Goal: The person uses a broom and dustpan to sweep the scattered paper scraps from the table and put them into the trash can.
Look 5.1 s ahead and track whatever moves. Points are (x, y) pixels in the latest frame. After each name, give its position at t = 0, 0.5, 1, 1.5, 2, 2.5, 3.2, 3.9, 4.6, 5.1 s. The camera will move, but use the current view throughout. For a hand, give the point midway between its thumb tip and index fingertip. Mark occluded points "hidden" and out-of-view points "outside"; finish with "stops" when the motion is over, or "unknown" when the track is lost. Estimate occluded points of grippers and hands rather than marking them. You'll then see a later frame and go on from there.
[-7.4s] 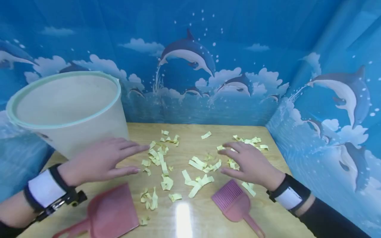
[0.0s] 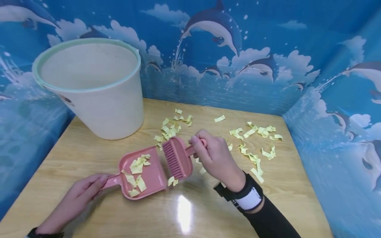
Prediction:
pink dustpan: (142, 173) (113, 123) (72, 50) (88, 68) (106, 104) (122, 137) (138, 168) (140, 167) (142, 166) (139, 166)
pink hand brush: (180, 157) (208, 157) (215, 161) (212, 161) (212, 160) (192, 143) (179, 122) (166, 131) (157, 136) (158, 132)
bunch of yellow paper scraps: (136, 175) (108, 123) (70, 51) hidden hidden hidden hidden hidden hidden hidden
bunch of yellow paper scraps: (168, 132) (168, 132) (168, 132) (168, 132) (168, 132) (168, 132) (168, 132) (163, 141) (143, 154) (142, 157)
right hand: (192, 144) (221, 142) (229, 147) (226, 148) (226, 147) (202, 133) (178, 114) (167, 130) (157, 132) (158, 133)

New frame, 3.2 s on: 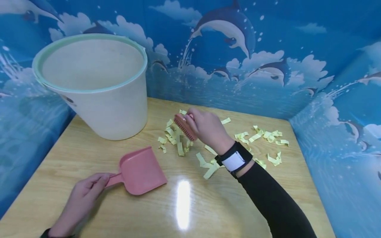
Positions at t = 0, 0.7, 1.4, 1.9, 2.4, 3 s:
pink dustpan: (141, 172) (144, 170) (145, 169) (141, 169) (140, 168) (136, 166)
pink hand brush: (186, 126) (172, 135) (163, 141) (163, 136) (148, 155) (167, 142)
bunch of yellow paper scraps: (174, 137) (168, 144) (146, 158) (144, 159) (137, 168) (136, 164)
right hand: (185, 117) (173, 134) (164, 137) (164, 137) (151, 150) (174, 138)

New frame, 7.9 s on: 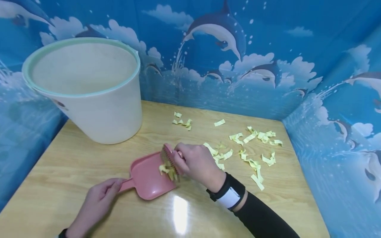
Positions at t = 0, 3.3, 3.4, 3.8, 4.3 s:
pink dustpan: (151, 177) hidden hidden (172, 174) (180, 175)
pink hand brush: (171, 161) (227, 152) (229, 151) (233, 149) (221, 159)
bunch of yellow paper scraps: (218, 155) (218, 155) (218, 155) (220, 158) (215, 163)
right hand: (174, 154) (243, 150) (242, 149) (242, 150) (227, 159)

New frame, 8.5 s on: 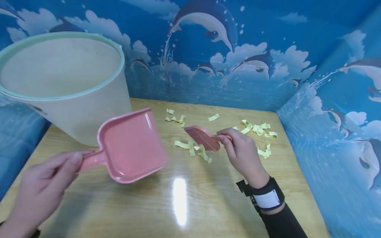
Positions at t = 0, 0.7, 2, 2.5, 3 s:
pink dustpan: (131, 147) (156, 158) (165, 158) (169, 161) (174, 163)
pink hand brush: (205, 138) (208, 129) (172, 153) (215, 144) (186, 159)
left hand: (79, 155) (129, 161) (140, 161) (144, 163) (149, 166)
right hand: (217, 136) (216, 128) (182, 151) (219, 142) (194, 152)

